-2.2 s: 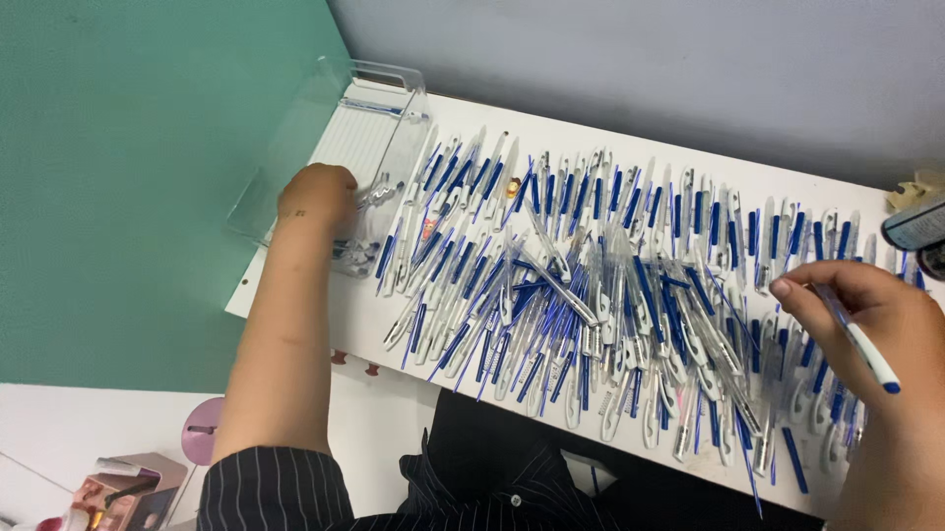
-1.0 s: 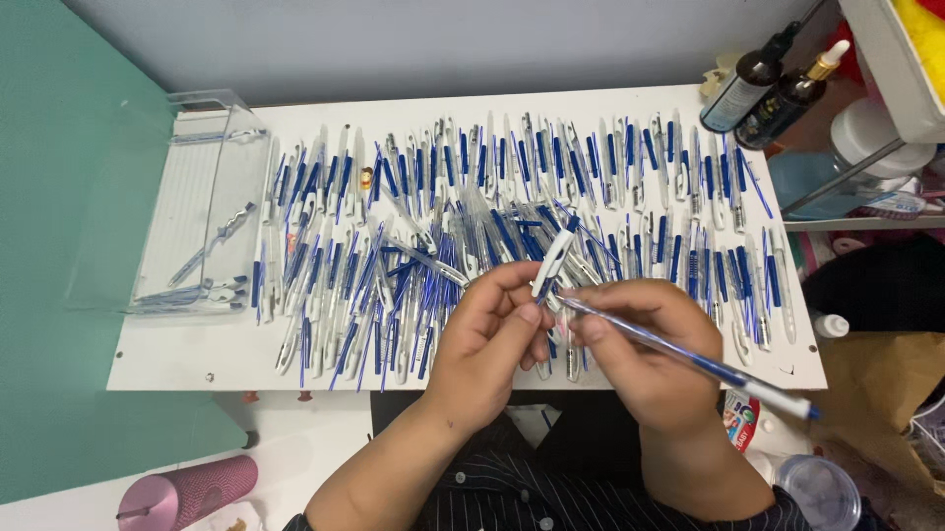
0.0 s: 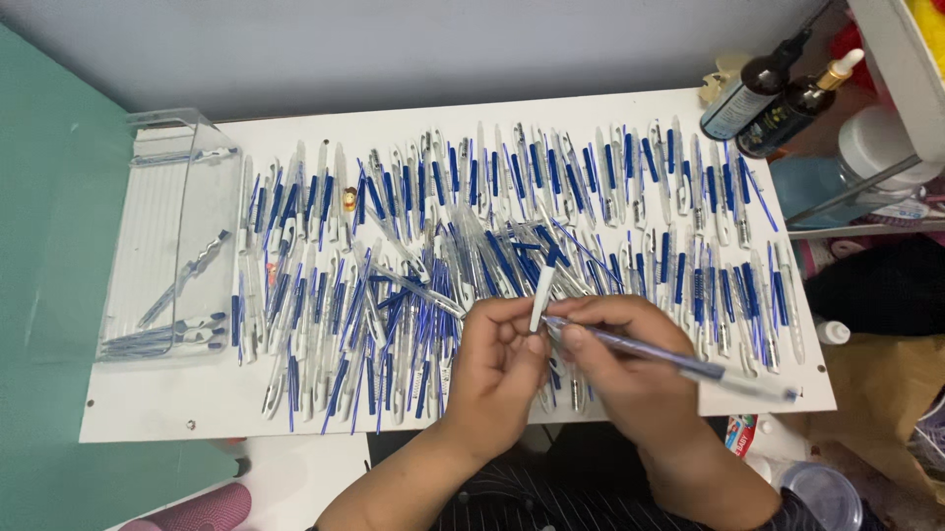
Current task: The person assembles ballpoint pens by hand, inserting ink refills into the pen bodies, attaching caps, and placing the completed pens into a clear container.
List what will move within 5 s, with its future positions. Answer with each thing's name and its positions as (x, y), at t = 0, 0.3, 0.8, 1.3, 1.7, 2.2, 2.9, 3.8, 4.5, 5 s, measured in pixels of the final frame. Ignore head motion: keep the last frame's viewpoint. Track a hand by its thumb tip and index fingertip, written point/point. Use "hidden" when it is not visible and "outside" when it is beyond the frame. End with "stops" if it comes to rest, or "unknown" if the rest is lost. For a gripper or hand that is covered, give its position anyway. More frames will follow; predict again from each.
blue and white ballpoint pen: (672, 358) (693, 353) (672, 396) (726, 440) (680, 462) (643, 405) (639, 337) (615, 393) (782, 287) (659, 270)
clear pen with white clip: (537, 313) (540, 334) (523, 395) (512, 421) (515, 394) (518, 371) (496, 348) (518, 318) (671, 210) (590, 224)
thin blue ink refill: hidden hidden hidden hidden hidden hidden hidden (430, 291) (494, 293) (473, 275)
blue pen end plug: (552, 257) (565, 291) (551, 354) (531, 344) (528, 321) (533, 303) (516, 289) hidden hidden hidden
left hand: (541, 341)/(535, 311) (539, 352)/(573, 321) (536, 404)/(558, 363) (509, 389)/(544, 341) (513, 373)/(534, 316) (517, 357)/(536, 304) (518, 346)/(506, 266) (452, 288)/(459, 291) (462, 312)/(485, 322) (449, 299)/(470, 299)
right hand: (567, 338)/(568, 318) (588, 305)/(572, 296) (558, 322)/(550, 331) (632, 359)/(577, 322) (557, 421)/(553, 401) (533, 362)/(528, 363) (536, 285)/(515, 274) (529, 347)/(521, 303) (674, 214)/(655, 202) (583, 225)/(577, 225)

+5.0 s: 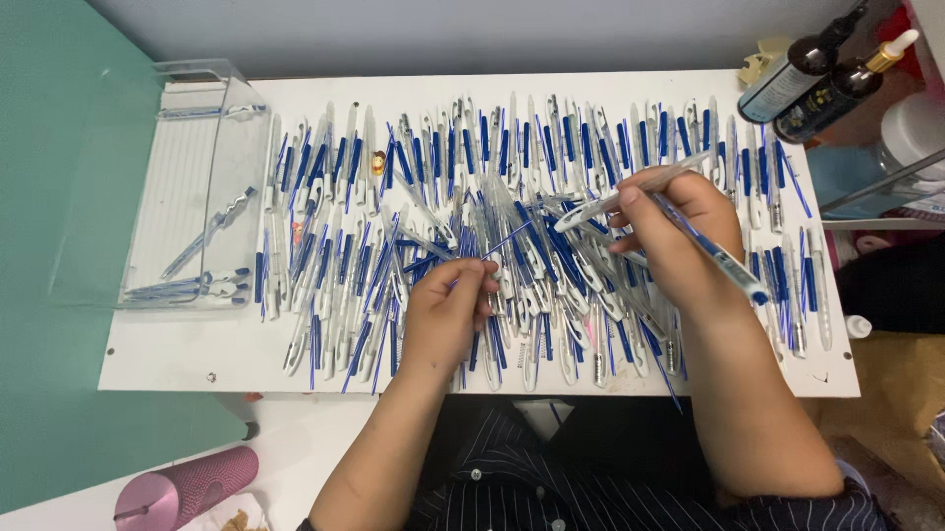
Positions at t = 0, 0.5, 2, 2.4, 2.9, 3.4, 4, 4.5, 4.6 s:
blue and white ballpoint pen: (701, 240) (719, 262) (672, 357) (665, 349) (715, 317) (699, 290) (680, 357) (658, 363) (669, 352)
clear pen with white clip: (210, 233) (210, 233) (539, 273) (542, 282) (558, 298) (542, 294) (532, 298) (533, 305) (531, 305)
blue pen end plug: hidden hidden (562, 213) (565, 225) (593, 246) (578, 246) (560, 231) (552, 236) (551, 234)
left hand: (476, 267)/(496, 269) (426, 258)/(411, 242) (543, 300)/(542, 276) (548, 307)/(538, 285) (563, 323)/(571, 291) (531, 311)/(551, 295) (528, 305)/(557, 229) (535, 319)/(548, 238) (533, 317)/(544, 231)
right hand: (625, 192)/(617, 193) (646, 201)/(647, 192) (565, 317)/(573, 287) (561, 305)/(568, 285) (615, 258)/(580, 229) (588, 231)/(565, 230) (576, 313)/(570, 279) (568, 291)/(554, 281) (567, 287)/(547, 279)

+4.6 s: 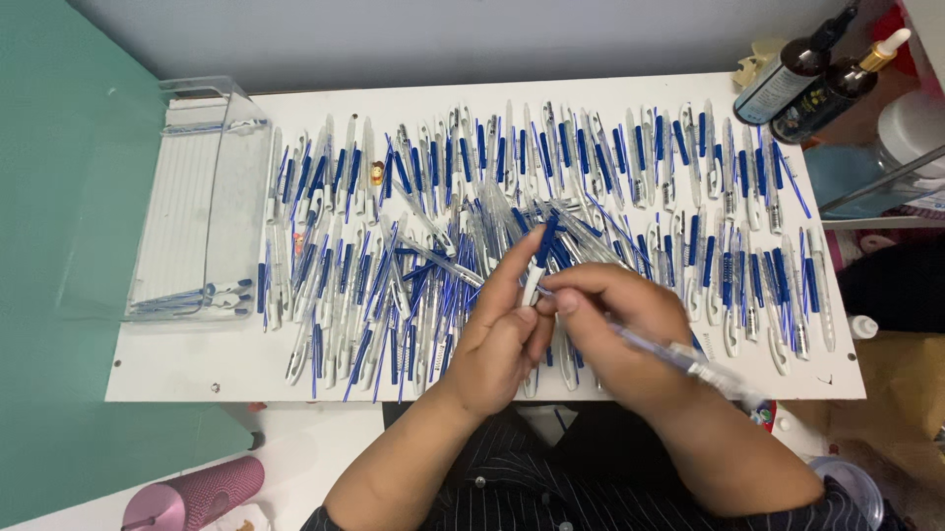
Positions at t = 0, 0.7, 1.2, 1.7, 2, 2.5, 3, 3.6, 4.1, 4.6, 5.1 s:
blue and white ballpoint pen: (664, 354) (618, 248) (619, 376) (748, 268) (792, 253) (661, 252) (645, 272) (607, 261) (717, 272) (823, 283) (826, 284)
clear pen with white clip: (529, 310) (489, 290) (529, 292) (632, 213) (667, 169) (604, 233) hidden hidden hidden hidden hidden
thin blue ink refill: hidden hidden hidden (543, 288) (555, 284) (527, 248) (534, 273) (505, 250) (498, 249) stops
blue pen end plug: (546, 239) (561, 213) hidden hidden hidden hidden hidden hidden hidden hidden hidden
left hand: (530, 321)/(539, 236) (475, 264)/(502, 227) (459, 246)/(473, 249) (529, 287)/(541, 279) (543, 304)/(557, 289) (517, 278)/(521, 263) (537, 284)/(540, 270) (481, 262)/(473, 244) (130, 273)/(173, 241) (192, 298)/(223, 275) (148, 188)/(142, 167)
right hand: (562, 291)/(542, 283) (564, 228)/(567, 216) (542, 329)/(541, 293) (644, 203)/(628, 204) (663, 174)/(651, 170) (590, 219)/(590, 210) (547, 238)/(544, 240) (575, 240)/(593, 235) (753, 214)/(762, 207) (750, 233)/(758, 227) (758, 213)/(769, 186)

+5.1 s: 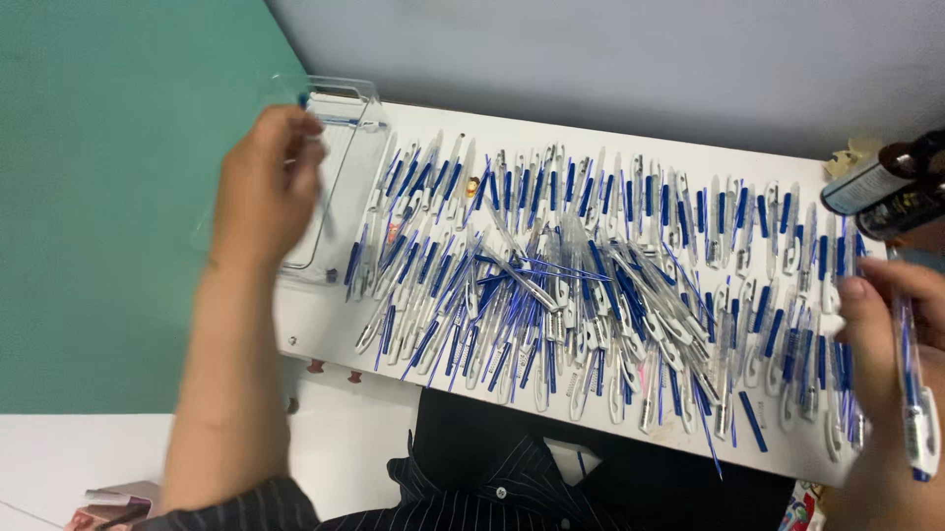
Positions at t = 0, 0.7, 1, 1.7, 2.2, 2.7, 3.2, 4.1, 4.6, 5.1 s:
blue and white ballpoint pen: (910, 369) (740, 416) (740, 409) (737, 408) (752, 382) (741, 388) (784, 375) (829, 327) (803, 323) (812, 278)
clear pen with white clip: (314, 162) (599, 320) (598, 320) (618, 312) (634, 299) (637, 288) (656, 303) (680, 278) (646, 303) (636, 288)
blue pen end plug: (303, 100) (641, 257) (634, 257) (644, 261) (661, 251) (658, 245) (684, 259) (712, 253) (695, 274) (697, 246)
left hand: (314, 149)/(316, 132) (599, 321)/(623, 272) (595, 318)/(619, 269) (615, 321)/(629, 283) (630, 308)/(643, 273) (627, 301)/(642, 268) (648, 309)/(664, 269) (671, 284)/(696, 219) (648, 295)/(684, 282) (639, 274)/(679, 255)
right hand: (846, 287)/(862, 263) (645, 352)/(654, 320) (653, 350)/(649, 332) (654, 334)/(646, 320) (668, 330)/(656, 311) (665, 323)/(656, 309) (708, 326)/(698, 309) (734, 262)/(721, 223) (707, 267)/(696, 262) (729, 227)/(706, 229)

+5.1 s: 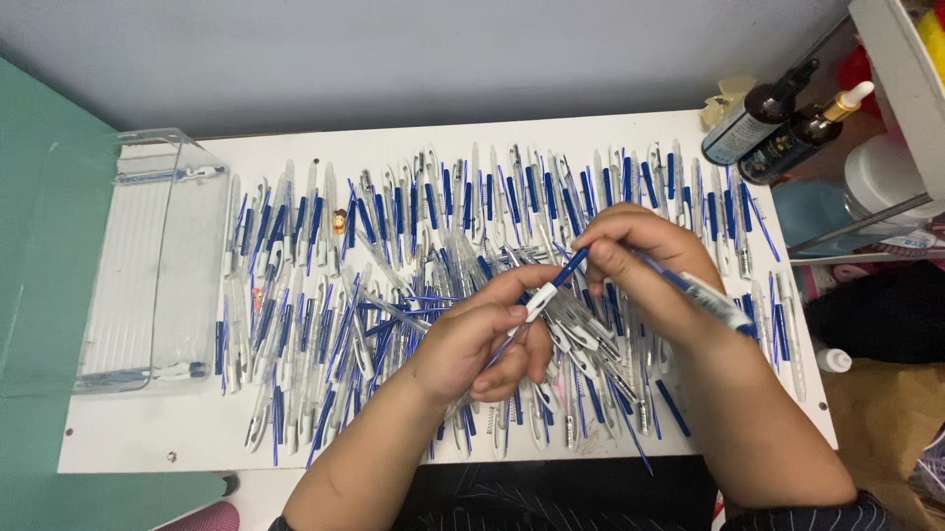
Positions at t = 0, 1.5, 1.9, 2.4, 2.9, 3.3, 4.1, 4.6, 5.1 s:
blue and white ballpoint pen: (687, 286) (669, 282) (669, 257) (603, 344) (706, 287) (793, 235) (709, 245) (613, 259) (675, 239)
clear pen with white clip: (517, 329) (521, 313) (508, 305) (513, 294) (634, 250) (724, 180) (630, 215) (622, 299) (613, 284)
thin blue ink refill: hidden hidden hidden hidden hidden (564, 290) (546, 276) (550, 286) hidden
blue pen end plug: (570, 267) (556, 246) hidden hidden hidden hidden hidden hidden hidden
left hand: (516, 313)/(558, 274) (521, 305)/(547, 263) (509, 290)/(533, 256) (455, 261)/(447, 258) (550, 325)/(566, 308) (543, 313)/(564, 310) (534, 308)/(543, 287) (558, 301)/(551, 277) (484, 294)/(477, 238)
right hand: (596, 242)/(575, 247) (603, 226)/(566, 214) (591, 228)/(595, 201) (532, 325)/(517, 263) (643, 237)/(622, 237) (765, 162)/(728, 162) (626, 201)/(623, 217) (603, 261)/(604, 242) (632, 221)/(632, 213)

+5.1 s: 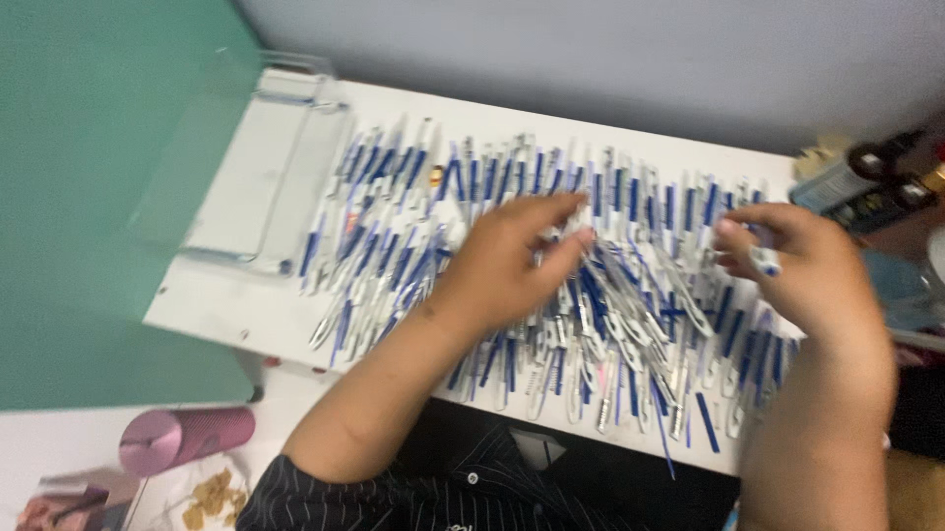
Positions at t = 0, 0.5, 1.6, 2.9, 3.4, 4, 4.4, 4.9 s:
blue and white ballpoint pen: (756, 255) (823, 336) (739, 418) (745, 388) (734, 385) (756, 383) (757, 389) (734, 385)
clear pen with white clip: (239, 260) (241, 260) (595, 324) (627, 343) (618, 379) (626, 368) (580, 303) (588, 309)
blue pen end plug: (286, 267) (280, 267) (637, 265) hidden (653, 333) (673, 351) (603, 243) (606, 246)
left hand: (587, 240)/(588, 196) (243, 252)/(244, 247) (594, 329)/(611, 308) (618, 358)/(636, 341) (617, 349)/(624, 360) (634, 378)/(659, 365) (586, 274)/(607, 244) (589, 316)/(605, 245)
right hand: (719, 229)/(718, 225) (767, 307)/(782, 274) (643, 366)/(653, 337) (671, 306)/(647, 300) (679, 307)/(655, 309) (722, 289)/(698, 290) (771, 370)/(662, 297) (658, 340)/(648, 305)

